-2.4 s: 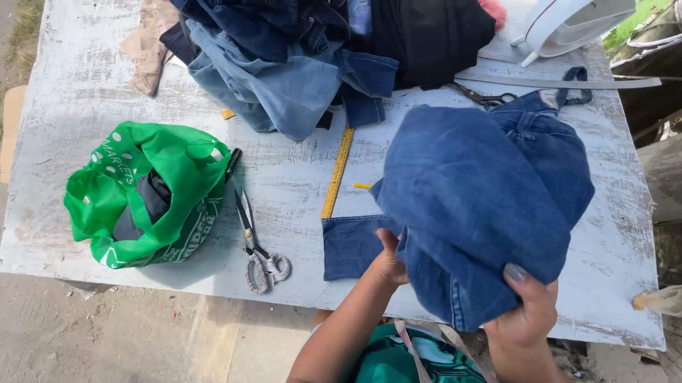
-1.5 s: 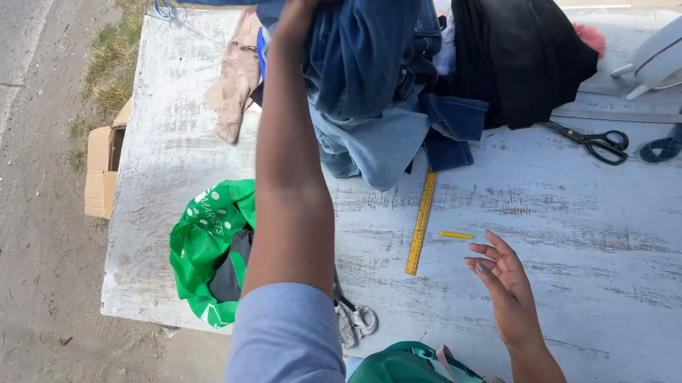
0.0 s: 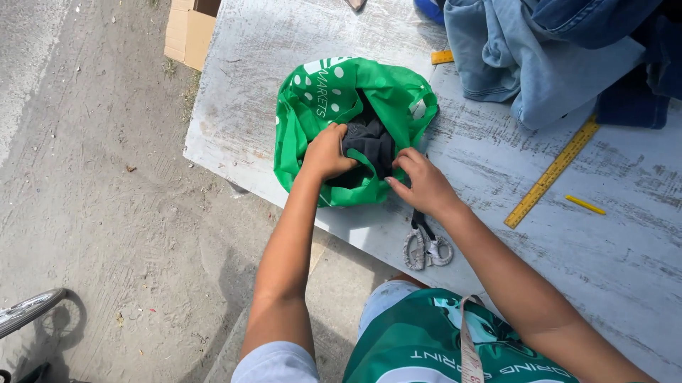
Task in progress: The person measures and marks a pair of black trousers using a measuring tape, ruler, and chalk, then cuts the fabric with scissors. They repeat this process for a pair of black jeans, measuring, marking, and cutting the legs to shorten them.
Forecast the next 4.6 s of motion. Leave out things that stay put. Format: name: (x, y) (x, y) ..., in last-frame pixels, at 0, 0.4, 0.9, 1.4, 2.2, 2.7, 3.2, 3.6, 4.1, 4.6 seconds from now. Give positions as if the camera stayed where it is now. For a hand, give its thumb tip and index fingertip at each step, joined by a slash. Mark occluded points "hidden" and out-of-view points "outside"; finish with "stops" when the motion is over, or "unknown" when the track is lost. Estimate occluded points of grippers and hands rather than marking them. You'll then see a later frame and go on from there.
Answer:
black trousers: (368, 140) (251, 48) (586, 138) (661, 321) (666, 278) outside outside outside (640, 277) outside
green shopping bag: (352, 130) (334, 137) (316, 118) stops
yellow ruler: (552, 172) (552, 172) (552, 172) (551, 170) (474, 105) stops
yellow chalk stick: (585, 205) (585, 205) (585, 205) (597, 207) (523, 137) stops
left hand: (355, 167)/(344, 136) (231, 65)/(196, 23) (562, 163)/(530, 140) (607, 222)/(616, 212) (606, 200)/(575, 175) (490, 186)/(484, 183) (426, 181)/(422, 183) (618, 325)/(630, 324) (409, 199)/(391, 189) (546, 316)/(559, 309)
right hand: (388, 178)/(391, 165) (372, 180)/(373, 155) (576, 220)/(562, 204) outside outside unknown

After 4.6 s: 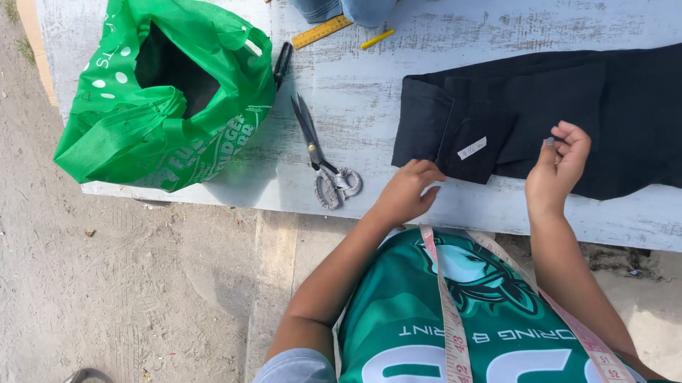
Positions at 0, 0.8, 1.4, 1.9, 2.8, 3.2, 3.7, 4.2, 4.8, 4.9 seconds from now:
black trousers: (554, 117) (585, 124) (588, 121) (580, 121) (599, 114) stops
pink and white measuring tape: (511, 266) (511, 266) (511, 266) (511, 266) (545, 187) (535, 179) (517, 167) (511, 159) (515, 156) (515, 156)
left hand: (441, 194)/(450, 182) (446, 139)/(444, 119) (435, 115)/(440, 112) (440, 140)/(431, 115) (470, 186)/(479, 192) (431, 146)/(441, 143) (432, 140)/(429, 134) stops
right hand: (559, 141)/(567, 125) (487, 175)/(496, 162) (487, 161)/(481, 153) (492, 139)/(478, 142) (561, 196)/(542, 193) (531, 175)/(525, 182) (512, 172)/(506, 164) (511, 160)/(501, 160) stops

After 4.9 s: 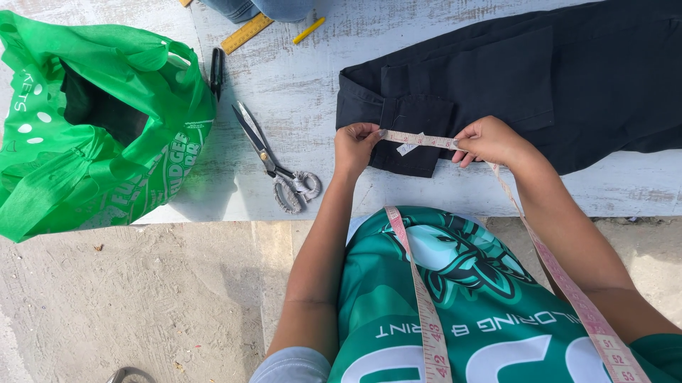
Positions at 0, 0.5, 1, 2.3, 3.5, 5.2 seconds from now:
black trousers: (538, 85) (544, 84) (524, 109) (498, 92) (508, 99) (544, 130)
pink and white measuring tape: (458, 145) (447, 244) stops
left hand: (381, 133)/(380, 130) (392, 130)/(388, 118) (331, 147)/(331, 142) (373, 135)/(374, 145) (259, 181)/(253, 175) (202, 175)/(207, 180)
right hand: (460, 146)/(452, 147) (456, 162)/(450, 161) (366, 158)/(364, 151) (387, 145)/(393, 148) (395, 154)/(389, 113) unknown

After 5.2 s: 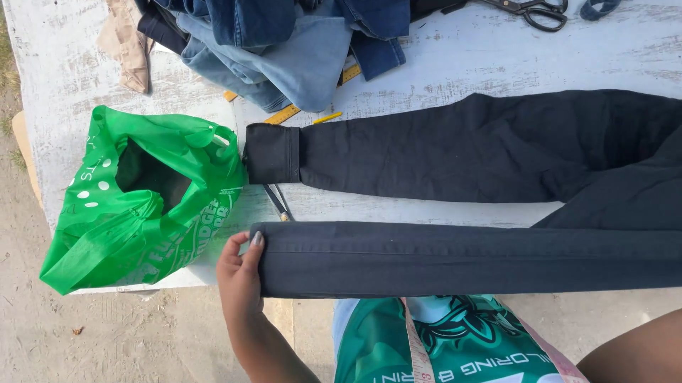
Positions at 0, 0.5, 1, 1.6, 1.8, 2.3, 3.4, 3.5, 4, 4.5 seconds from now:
black trousers: (533, 186) (519, 123) (495, 124) (502, 110) (513, 114) (518, 124) (517, 147) (520, 150) (499, 146) (482, 173)
scissors with cloth-wrapped handles: (282, 213) (282, 213) (282, 213) (309, 237) (301, 235) (253, 199) stops
left hand: (247, 233)/(250, 238) (257, 136)/(224, 106) (275, 163)/(272, 163) (323, 234)/(285, 225) (308, 229)/(299, 228) (349, 130)/(353, 125) (369, 158)/(347, 144) (364, 151)/(349, 142) (256, 152)/(260, 165) unknown

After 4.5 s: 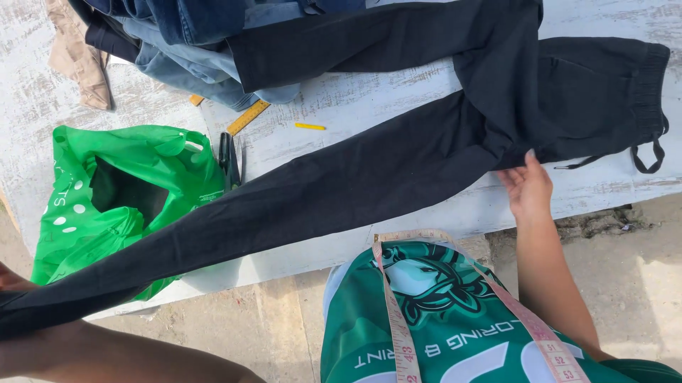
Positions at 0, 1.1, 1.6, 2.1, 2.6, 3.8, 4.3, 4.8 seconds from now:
black trousers: (458, 138) (514, 117) (487, 117) (486, 141) (506, 131) (498, 141) (501, 140) (496, 148)
yellow chalk stick: (310, 127) (303, 169) (309, 222) (265, 201) (293, 221) (268, 203) stops
right hand: (521, 151)/(518, 154) (595, 110)/(578, 112) unknown

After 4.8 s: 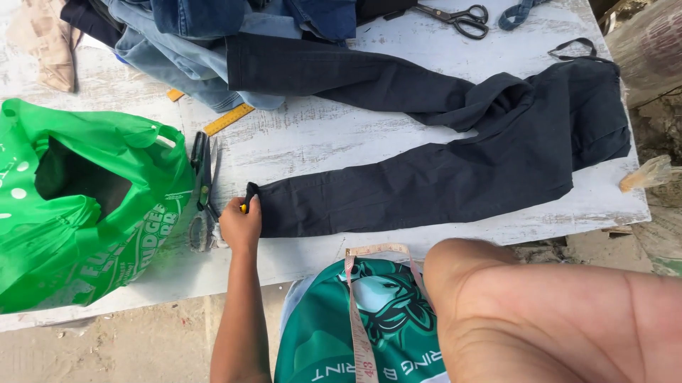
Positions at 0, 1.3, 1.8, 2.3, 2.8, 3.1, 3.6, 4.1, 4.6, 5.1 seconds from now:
black trousers: (474, 165) (471, 166) (465, 164) (466, 164) (457, 159) (458, 157) (492, 174) (463, 168) stops
yellow chalk stick: (244, 207) hidden (243, 176) (227, 183) (242, 180) (251, 178) (192, 189) (264, 224) (335, 190) (326, 183)
left hand: (251, 198)/(247, 201) (257, 174)/(257, 181) (263, 172)/(253, 167) (240, 170)/(248, 186) (262, 189)/(249, 187) (265, 173)/(257, 180) (213, 176)/(205, 190) (282, 217)/(262, 215) (340, 191)/(335, 185) (325, 175)/(323, 176)
right hand: (596, 252)/(653, 264) (420, 189)/(431, 161) (418, 189)/(428, 160) (419, 184)/(429, 155) (447, 203)/(447, 217) (450, 196)/(454, 201) (486, 208)/(496, 212) (451, 210)/(466, 213) (371, 229)/(375, 230) (358, 235)/(354, 243)

